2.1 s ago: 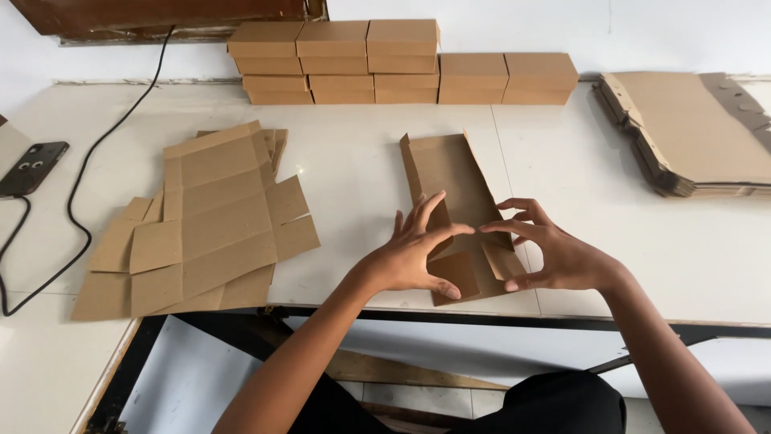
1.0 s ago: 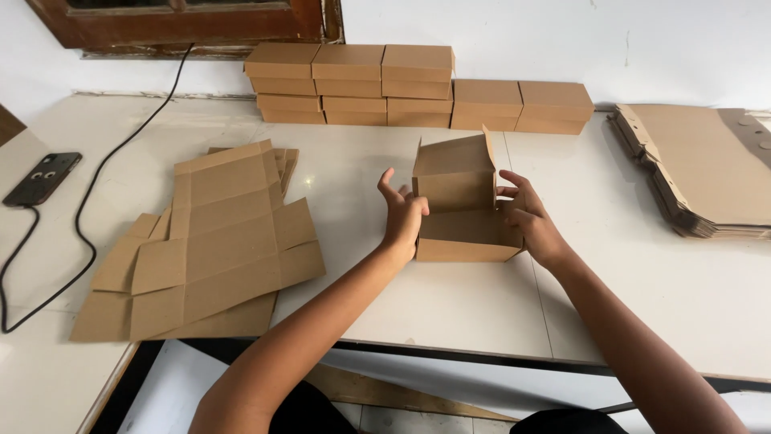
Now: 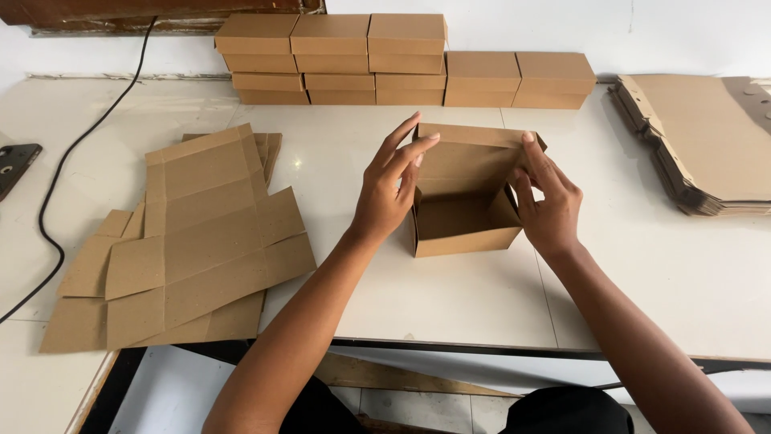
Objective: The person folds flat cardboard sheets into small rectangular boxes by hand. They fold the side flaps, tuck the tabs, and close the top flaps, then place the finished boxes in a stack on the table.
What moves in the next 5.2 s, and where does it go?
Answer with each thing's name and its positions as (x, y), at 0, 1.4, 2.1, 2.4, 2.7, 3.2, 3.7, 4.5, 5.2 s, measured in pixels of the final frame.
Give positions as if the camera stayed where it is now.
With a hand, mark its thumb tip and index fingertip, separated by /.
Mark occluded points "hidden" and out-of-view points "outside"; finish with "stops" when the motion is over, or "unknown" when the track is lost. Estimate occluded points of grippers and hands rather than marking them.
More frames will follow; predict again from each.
brown cardboard box: (470, 195) (469, 207) (464, 196) (468, 193) (465, 193) (463, 199) (467, 223) (463, 219) (465, 216)
left hand: (415, 157)/(436, 137) (410, 170)/(436, 140) (407, 154)/(403, 157) (420, 152)/(416, 139) (414, 157)/(410, 136) (410, 170)/(412, 140) (423, 295)/(420, 174) (431, 246)/(424, 197) (435, 246)/(423, 196)
right hand: (524, 170)/(530, 137) (494, 202)/(523, 198) (508, 182)/(515, 199) (510, 182)/(515, 195) (509, 178)/(513, 195) (506, 179)/(510, 195) (516, 201)/(487, 170) (516, 262)/(518, 196) (533, 213)/(523, 188)

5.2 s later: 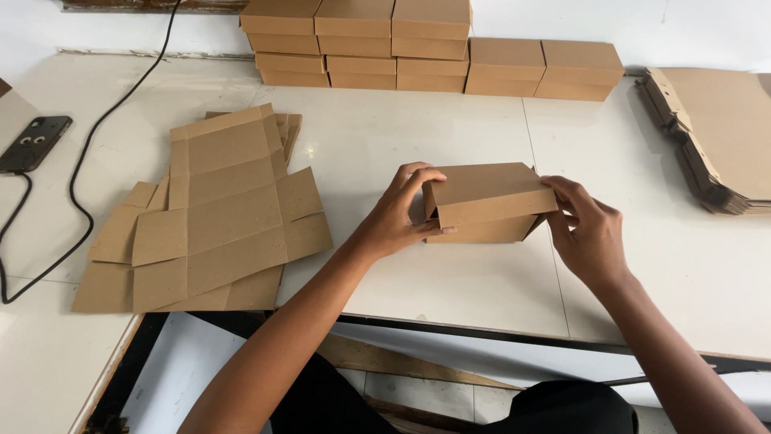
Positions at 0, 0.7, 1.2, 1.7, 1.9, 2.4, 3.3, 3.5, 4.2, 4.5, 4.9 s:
left hand: (453, 231)/(443, 180) (448, 232)/(443, 182) (439, 224)/(440, 186) (436, 222)/(439, 184) (436, 223)/(438, 185) (442, 246)/(440, 183) (441, 230)/(451, 188) (442, 240)/(452, 182) (433, 241)/(451, 178) (436, 235)/(452, 189) (440, 230)/(454, 197)
right hand: (553, 203)/(545, 177) (558, 211)/(546, 184) (538, 246)/(537, 191) (534, 248)/(537, 189) (527, 254)/(537, 187) (535, 237)/(544, 183) (530, 230)/(533, 210) (527, 229)/(532, 220) (538, 237)/(546, 191) (533, 242)/(528, 196) (534, 238)/(529, 193)

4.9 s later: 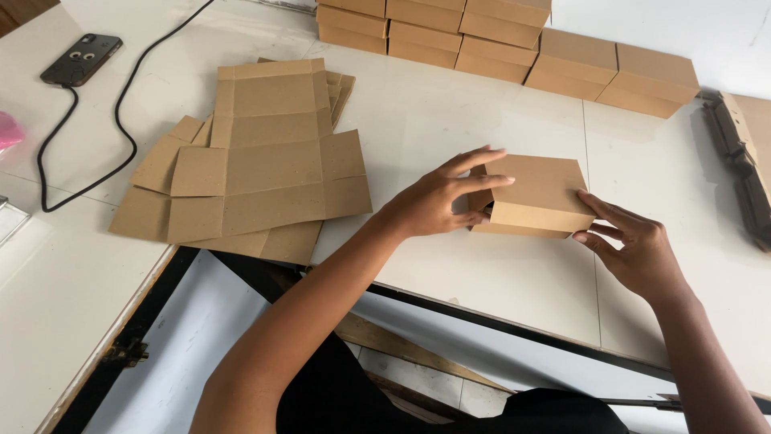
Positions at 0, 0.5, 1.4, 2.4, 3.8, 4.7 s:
brown cardboard box: (532, 195) (532, 193) (534, 191) (535, 186) (630, 83) (585, 28)
left hand: (486, 216)/(511, 184) (500, 211)/(506, 211) (470, 208)/(520, 191) (482, 203)/(496, 169) (519, 162)/(523, 144) (515, 175)/(521, 176)
right hand: (579, 241)/(584, 194) (578, 239)/(584, 193) (576, 238)/(582, 191) (576, 222)/(584, 193) (644, 122)/(665, 62) (604, 49)/(614, 18)

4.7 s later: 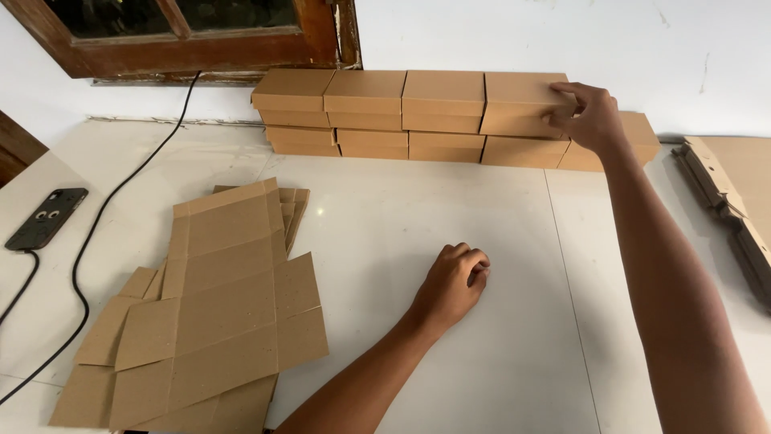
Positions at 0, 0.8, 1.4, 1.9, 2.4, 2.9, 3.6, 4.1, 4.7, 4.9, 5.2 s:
flat die-cut cardboard sheet: (224, 295) (224, 295) (220, 294) (402, 340) (492, 342) (491, 342) (494, 370) (490, 341) (494, 328) stops
left hand: (480, 273)/(487, 274) (482, 270)/(489, 271) (248, 372)/(244, 331) (446, 409)/(463, 407) (461, 399)/(469, 357) (468, 433)/(456, 360) outside/(458, 393) (423, 347)/(420, 337) (483, 372)/(487, 322) (460, 357)/(449, 306) (493, 354)/(489, 307)
right hand: (549, 121)/(552, 90) (667, 145)/(685, 117) outside/(655, 409) outside (554, 396)/(537, 366) (531, 431)/(530, 362) outside/(508, 430) (543, 355)/(532, 343) (496, 368)/(498, 314) (530, 359)/(536, 308) (491, 363)/(492, 312)

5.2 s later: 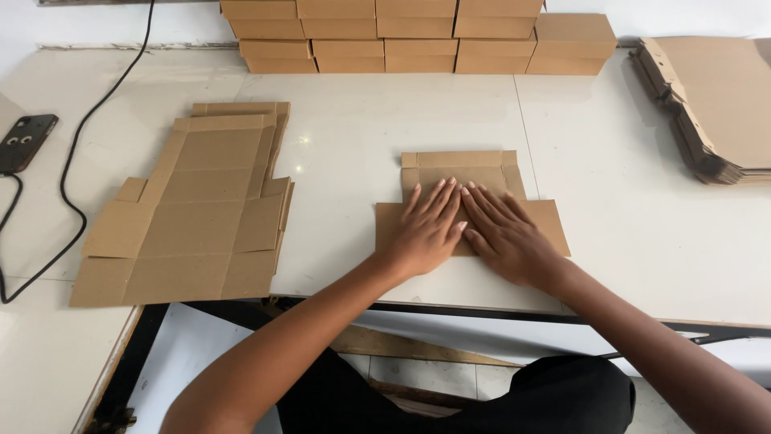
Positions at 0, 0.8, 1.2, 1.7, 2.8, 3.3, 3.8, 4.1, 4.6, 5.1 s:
flat die-cut cardboard sheet: (466, 207) (468, 206) (467, 213) (460, 184) (484, 219) (485, 215) (481, 221) stops
left hand: (465, 226)/(461, 191) (459, 246)/(452, 196) (440, 238)/(435, 194) (452, 252)/(451, 224) (477, 199)/(484, 164) (462, 156)/(445, 104) (466, 156)/(449, 125) (439, 140)/(423, 119) (431, 136)/(427, 140) (427, 139)/(412, 130)
right hand: (463, 233)/(463, 195) (485, 250)/(486, 203) (505, 241)/(495, 186) (522, 229)/(508, 232) (455, 142)/(465, 97) (461, 139)/(465, 105) (452, 152)/(451, 126) (471, 144)/(482, 122) (482, 129)/(481, 124) (474, 132)/(474, 122)

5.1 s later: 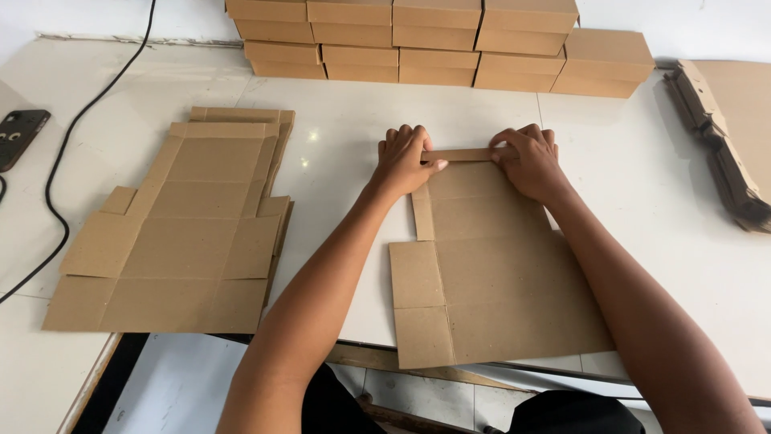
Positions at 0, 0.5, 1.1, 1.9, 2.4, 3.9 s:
flat die-cut cardboard sheet: (494, 260) (475, 235) (480, 246) (475, 228) (479, 229) (478, 250)
left hand: (442, 164)/(426, 153) (456, 126)/(453, 110) (470, 227)/(462, 169) (445, 207)/(433, 152) (444, 213)/(431, 152) (417, 165)/(420, 145)
right hand: (493, 157)/(493, 146) (517, 128)/(511, 120) (516, 212)/(495, 201) (481, 172)/(494, 145) (487, 171)/(499, 141) (519, 157)/(516, 124)

